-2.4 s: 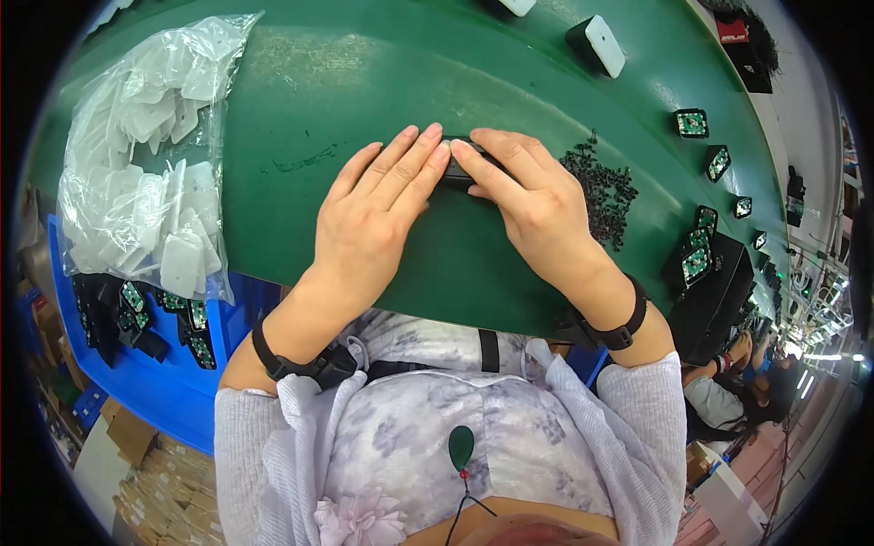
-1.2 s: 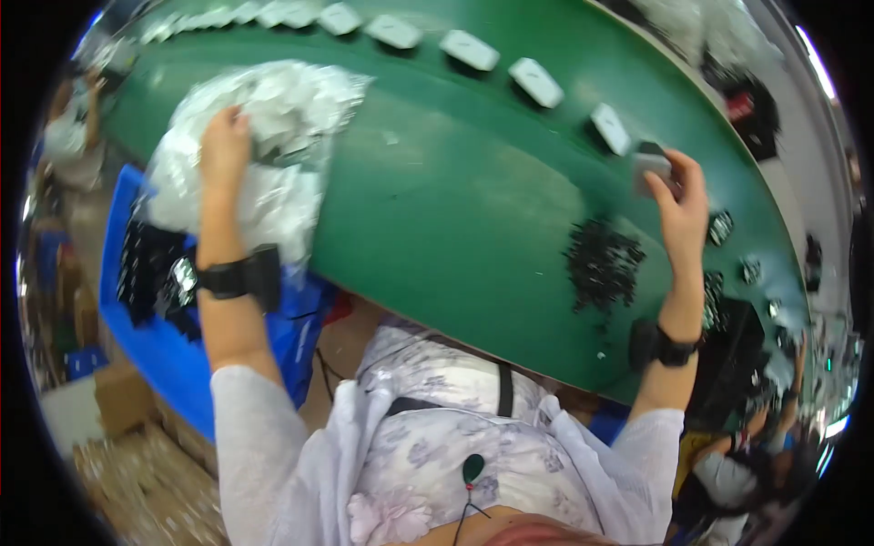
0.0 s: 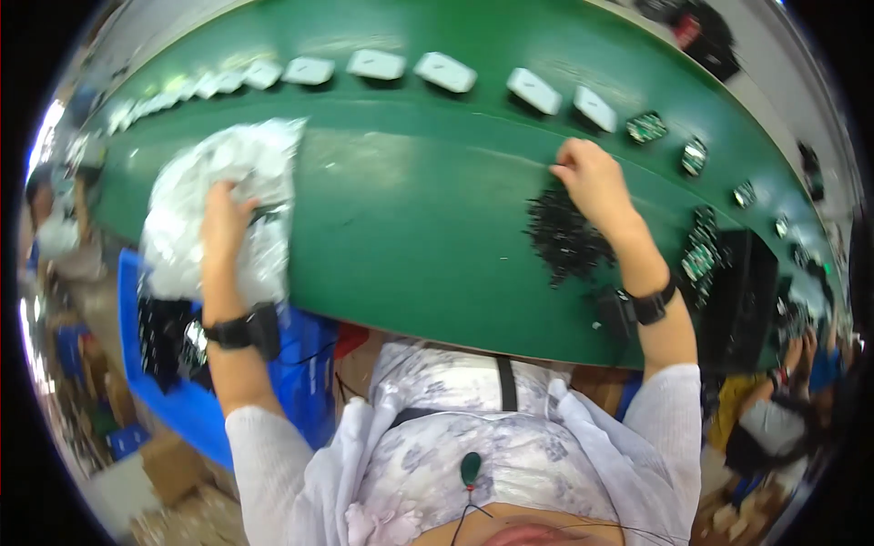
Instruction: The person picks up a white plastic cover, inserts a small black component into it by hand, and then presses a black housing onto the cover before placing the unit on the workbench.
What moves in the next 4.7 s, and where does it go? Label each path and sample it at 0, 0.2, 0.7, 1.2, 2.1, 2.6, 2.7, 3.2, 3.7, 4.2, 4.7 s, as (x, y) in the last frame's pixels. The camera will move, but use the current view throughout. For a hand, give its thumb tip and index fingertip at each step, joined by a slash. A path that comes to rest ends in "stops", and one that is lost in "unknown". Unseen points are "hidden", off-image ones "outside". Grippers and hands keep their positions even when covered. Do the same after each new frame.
white plastic cover: hidden hidden hidden hidden (544, 202) (549, 219) (548, 209) (555, 206) (556, 210) (557, 206) (445, 188)
black housing with circuit board: (646, 127) (646, 127) (646, 127) (646, 127) (646, 127) (646, 127) (646, 127) (646, 127) (646, 127) (646, 127) (620, 102)
small black component: hidden hidden hidden hidden hidden (549, 214) (554, 210) (546, 215) (545, 208) (544, 200) (502, 197)
left hand: (248, 199)/(231, 182) (251, 201)/(235, 182) (275, 204)/(292, 184) (244, 191)/(255, 163) (531, 217)/(562, 200) (539, 219)/(544, 212) (542, 215)/(546, 199) (544, 220)/(544, 211) (540, 214)/(539, 213) (527, 188)/(537, 196) (444, 161)/(436, 151)
right hand: (558, 167)/(570, 159) (568, 175)/(572, 164) (574, 198)/(574, 182) (568, 192)/(570, 184) (566, 215)/(574, 175) (559, 223)/(563, 212) (560, 222)/(566, 213) (550, 222)/(554, 221) (558, 218)/(580, 200) (556, 214)/(563, 216) (624, 118)/(623, 90)

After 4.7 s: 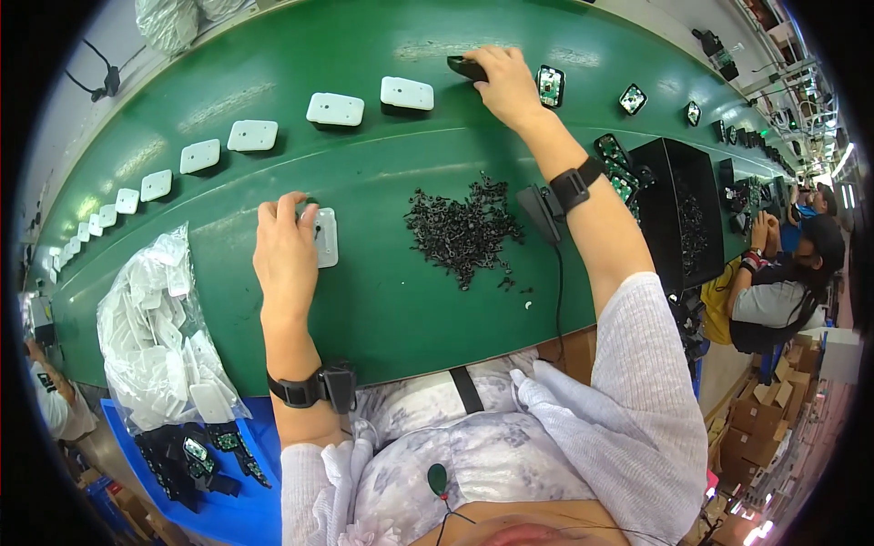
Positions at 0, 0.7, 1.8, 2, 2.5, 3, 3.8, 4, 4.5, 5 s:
white plastic cover: (322, 236) (321, 248) (316, 231) (305, 251) (305, 259) (450, 98) (421, 97) stops
black housing with circuit board: (468, 67) (376, 176) (299, 228) (285, 244) (281, 253) (433, 99) (419, 114) stops
white plastic cover: hidden hidden hidden hidden hidden hidden (239, 286) (332, 246) (402, 222) (399, 234)
small black component: (369, 227) (328, 243) hidden hidden hidden hidden hidden hidden hidden hidden
left hand: (310, 211)/(302, 203) (311, 271)/(299, 234) (319, 254)/(304, 238) (303, 267)/(311, 252) (306, 285)/(309, 260) (178, 327)/(160, 337) (232, 310)/(215, 259) (324, 272)/(317, 218) (396, 219)/(390, 181) (393, 225)/(402, 211)
right hand: (482, 80)/(471, 53) (403, 188)/(382, 147) (308, 223)/(298, 201) (305, 253)/(292, 216) (310, 244)/(296, 191) (447, 88)/(441, 68) (490, 162)/(496, 152) (489, 173)/(490, 168) (450, 187)/(445, 186) (418, 218)/(418, 205)

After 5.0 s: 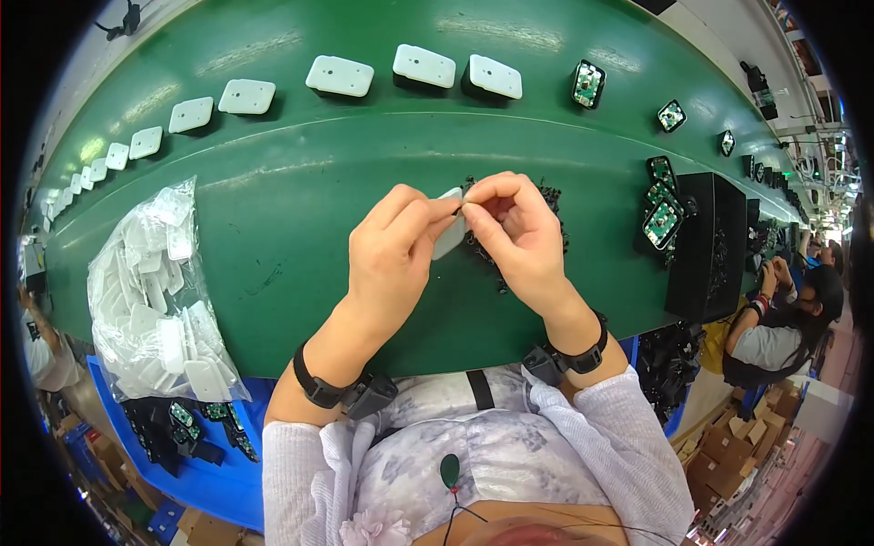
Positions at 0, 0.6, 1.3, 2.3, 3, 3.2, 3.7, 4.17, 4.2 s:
white plastic cover: (447, 225) (457, 193) (461, 198) (366, 214) (369, 223) stops
black housing with circuit board: (587, 85) (587, 85) (587, 85) (554, 80) (397, 212) (361, 234) (363, 231) (334, 203) (335, 206)
small black component: (457, 210) (456, 198) hidden (360, 204) hidden hidden hidden hidden hidden
left hand: (439, 212)/(453, 200) (435, 205)/(442, 178) (445, 213)/(447, 195) (351, 176)/(343, 170) (334, 244)/(325, 194) (325, 249)/(347, 207) (348, 254)/(350, 209) (363, 234)/(366, 225) (365, 238)/(367, 226)
right hand: (471, 211)/(472, 196) (469, 203)/(481, 204) (457, 217)/(470, 203) (545, 64)/(571, 58) (425, 220)/(412, 184) (387, 234)/(363, 206) (392, 229)/(367, 200) (371, 220)/(359, 170) (369, 221)/(359, 173)

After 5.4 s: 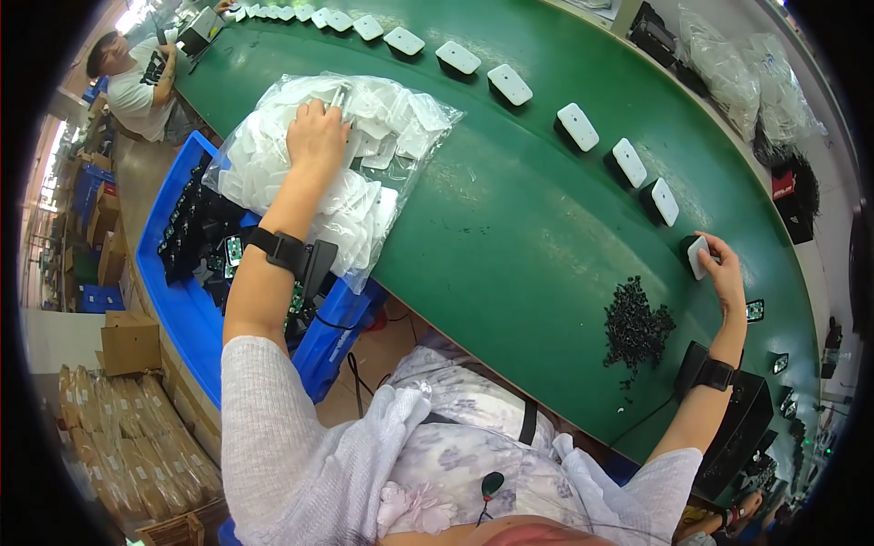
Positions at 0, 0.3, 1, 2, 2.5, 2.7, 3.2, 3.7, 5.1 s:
white plastic cover: (699, 257) (701, 254) (691, 240) stops
white plastic cover: hidden hidden (607, 222) (642, 279) (645, 283) (641, 283) (642, 290) (598, 257) (571, 249)
black housing with circuit board: (754, 310) (754, 310) (754, 310) (754, 310) (754, 310) (754, 310) (754, 310) (754, 310) (699, 305)
small black component: hidden hidden hidden (637, 291) (640, 288) (632, 284) (630, 289) (595, 244) (572, 251)
left hand: (345, 128)/(334, 120) (308, 107)/(303, 111) (597, 217)/(610, 191) (617, 284)/(643, 277) (628, 284)/(641, 269) (624, 290)/(628, 283) (625, 292)/(627, 289) (596, 225)/(600, 227) (542, 253)/(578, 225)
right hand: (701, 250)/(698, 234) (703, 247)/(700, 236) (634, 318)/(642, 315) (645, 297)/(651, 280) (644, 297)/(647, 296) (636, 293)/(640, 295) (646, 292)/(661, 292) (669, 325)/(701, 313) (695, 306)/(710, 297)

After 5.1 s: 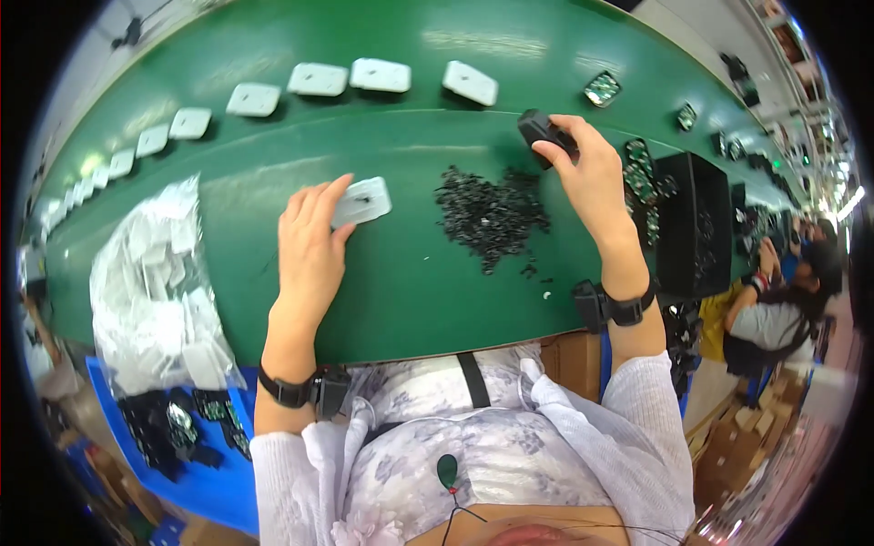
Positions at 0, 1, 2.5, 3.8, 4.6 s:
white plastic cover: (471, 82) (471, 82) (471, 82) (431, 74) (407, 72)
black housing with circuit board: (463, 98) (463, 98) (463, 98) (425, 90) (403, 91)
white plastic cover: (361, 202) hidden (541, 98) (500, 79) (500, 79)
black housing with circuit board: (546, 138) (362, 203) (524, 90) hidden (481, 93)
white plastic cover: hidden hidden hidden (337, 160) (393, 181)
left hand: (344, 225)/(347, 176) (352, 240)/(346, 193) (124, 287)/(119, 288) (320, 167)/(327, 163) (373, 188)/(378, 180)
right hand: (544, 142)/(556, 120) (381, 205)/(360, 178) (541, 94)/(537, 73) (438, 92)/(420, 48) (511, 173)/(517, 165)

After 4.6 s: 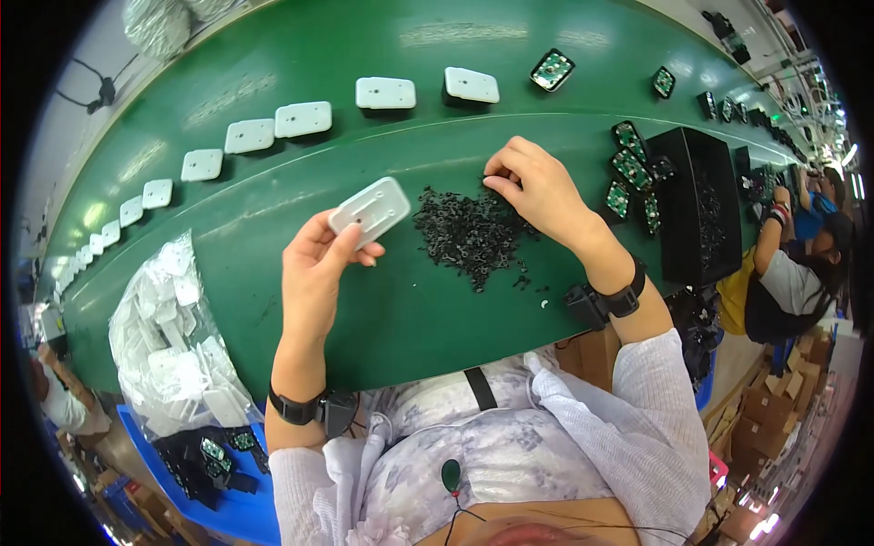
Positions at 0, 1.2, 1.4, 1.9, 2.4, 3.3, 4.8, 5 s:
white plastic cover: (369, 213) (416, 196) (419, 200) (410, 204) (403, 203) (409, 203) (342, 224) (340, 223)
black housing with circuit board: (552, 70) (552, 70) (552, 70) (552, 70) (552, 70) (552, 70) (520, 77) (556, 109)
small black component: hidden (438, 198) (432, 200) (418, 206) (403, 211) (406, 219) (337, 217) (338, 219)
left hand: (350, 225)/(355, 213) (412, 218)/(418, 195) (421, 219)/(423, 202) (397, 224)/(400, 207) (398, 224)/(397, 211) (397, 226)/(397, 213) (317, 197)/(323, 192) (347, 225)/(312, 198)
right hand: (493, 180)/(498, 171) (445, 195)/(438, 163) (442, 204)/(439, 178) (428, 213)/(424, 205) (420, 217)/(423, 210) (423, 216)/(430, 211) (510, 55)/(534, 58) (545, 95)/(552, 74)

